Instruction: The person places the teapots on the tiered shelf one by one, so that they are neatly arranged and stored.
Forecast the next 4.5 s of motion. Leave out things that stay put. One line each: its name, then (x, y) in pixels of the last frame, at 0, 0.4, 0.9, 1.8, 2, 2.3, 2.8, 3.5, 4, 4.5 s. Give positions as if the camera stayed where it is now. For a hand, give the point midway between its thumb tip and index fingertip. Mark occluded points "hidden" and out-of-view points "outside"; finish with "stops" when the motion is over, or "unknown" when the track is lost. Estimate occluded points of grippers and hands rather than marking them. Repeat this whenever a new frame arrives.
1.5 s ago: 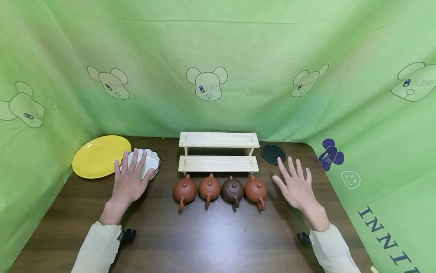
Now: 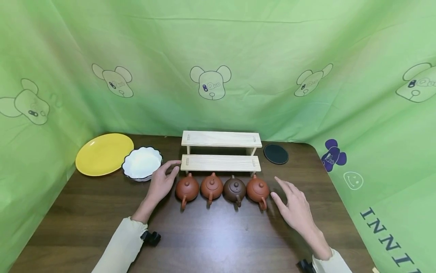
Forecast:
reddish-brown clay teapot: (258, 190) (258, 190) (258, 190) (258, 190) (258, 191) (259, 190) (263, 184) (262, 176) (249, 166) (236, 158)
right hand: (278, 186) (275, 196) (269, 203) (266, 209) (267, 210) (269, 210) (271, 204) (267, 195) (253, 184) (240, 175)

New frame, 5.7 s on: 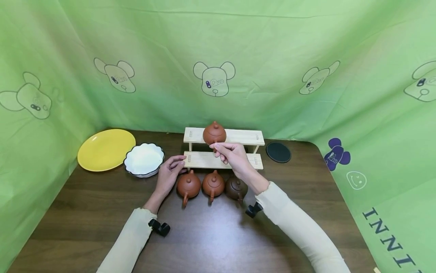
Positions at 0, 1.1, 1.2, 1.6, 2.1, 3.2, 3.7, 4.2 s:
reddish-brown clay teapot: (215, 135) (205, 129) stops
right hand: (215, 146) (202, 139) (202, 139) (204, 141) (210, 142) (233, 166) (244, 177) (250, 189)

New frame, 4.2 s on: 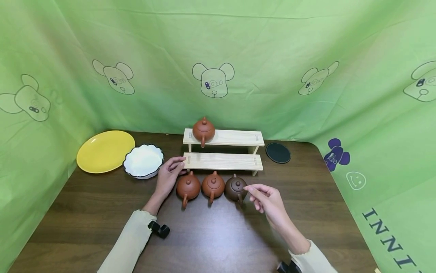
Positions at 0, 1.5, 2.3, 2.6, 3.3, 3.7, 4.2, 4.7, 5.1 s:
dark brown clay teapot: (236, 189) (236, 189) (236, 189) (239, 186) (245, 170) (247, 161) (248, 148) (246, 139) (243, 136)
right hand: (250, 190) (240, 204) (239, 204) (243, 201) (251, 184) (254, 174) (254, 160) (249, 149) (246, 145)

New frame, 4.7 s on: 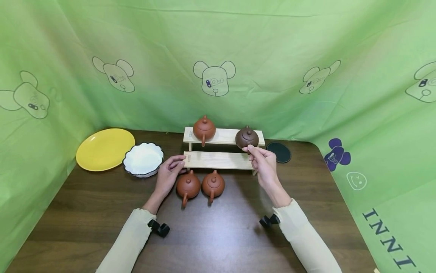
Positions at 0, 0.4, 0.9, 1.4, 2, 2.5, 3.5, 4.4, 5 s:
right hand: (250, 148) (247, 144) (245, 142) (245, 141) (250, 143) (252, 149) (244, 175) (228, 196) (219, 204)

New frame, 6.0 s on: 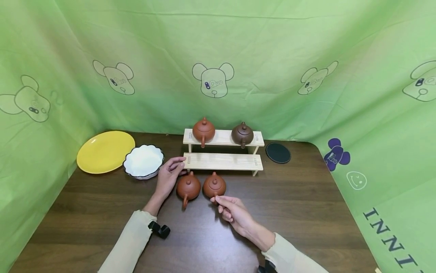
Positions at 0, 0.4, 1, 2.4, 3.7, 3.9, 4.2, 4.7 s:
reddish-brown clay teapot: (214, 187) (214, 189) (215, 182) (213, 162) (207, 157) stops
right hand: (216, 202) (216, 204) (216, 198) (214, 174) (206, 168) (206, 168) (207, 168) (210, 171)

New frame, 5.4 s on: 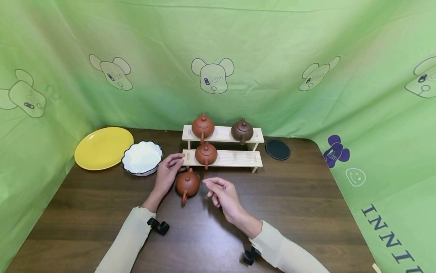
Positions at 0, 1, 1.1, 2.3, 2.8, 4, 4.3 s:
reddish-brown clay teapot: (187, 184) (187, 184) (187, 184) (188, 186) (189, 186) (199, 184) (207, 181)
right hand: (207, 183) (190, 207) (188, 207) (188, 203) (192, 203) (204, 204) (212, 200)

